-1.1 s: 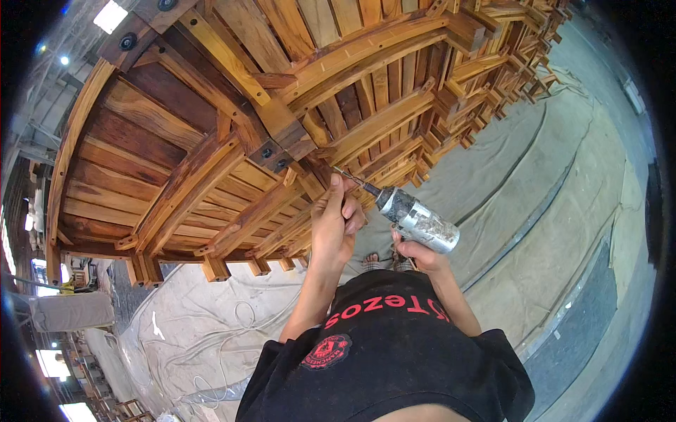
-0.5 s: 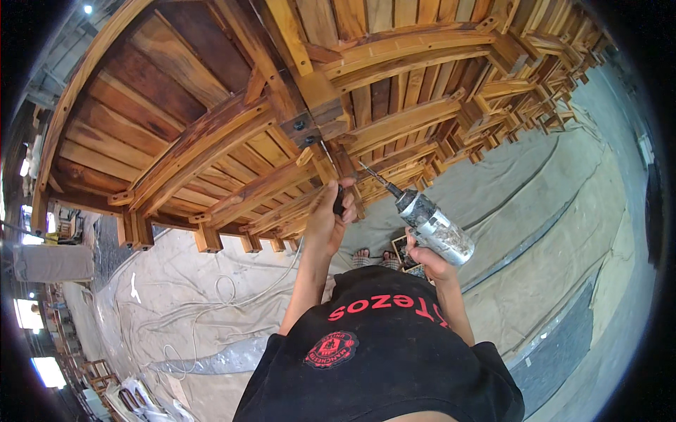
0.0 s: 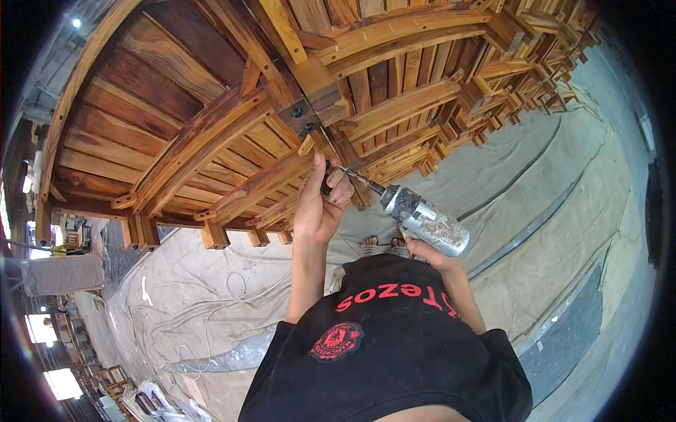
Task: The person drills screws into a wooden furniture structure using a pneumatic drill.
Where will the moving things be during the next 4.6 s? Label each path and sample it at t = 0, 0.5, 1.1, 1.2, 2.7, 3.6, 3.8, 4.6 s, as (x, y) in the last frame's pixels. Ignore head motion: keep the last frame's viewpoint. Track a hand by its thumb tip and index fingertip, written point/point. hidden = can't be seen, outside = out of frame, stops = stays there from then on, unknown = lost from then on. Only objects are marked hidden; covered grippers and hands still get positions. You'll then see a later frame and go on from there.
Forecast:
silver pneumatic drill: (424, 220) (415, 222) (404, 199) (400, 196) (390, 180) (393, 177) (392, 178) (384, 185)
small black plastic foot pad: (326, 179) (338, 180) hidden hidden (333, 105) stops
left hand: (315, 157)/(334, 164) (325, 161)/(342, 168) (337, 127)/(356, 132) (336, 123)/(355, 127) (303, 41)/(269, 28) (312, 48)/(312, 46) (317, 48)/(313, 46) (324, 49)/(310, 34)
right hand: (407, 246)/(406, 229) (400, 248)/(399, 232) (397, 221)/(402, 204) (392, 218)/(398, 198) (382, 206)/(388, 177) (387, 203)/(390, 174) (386, 203)/(389, 176) (378, 207)/(381, 183)

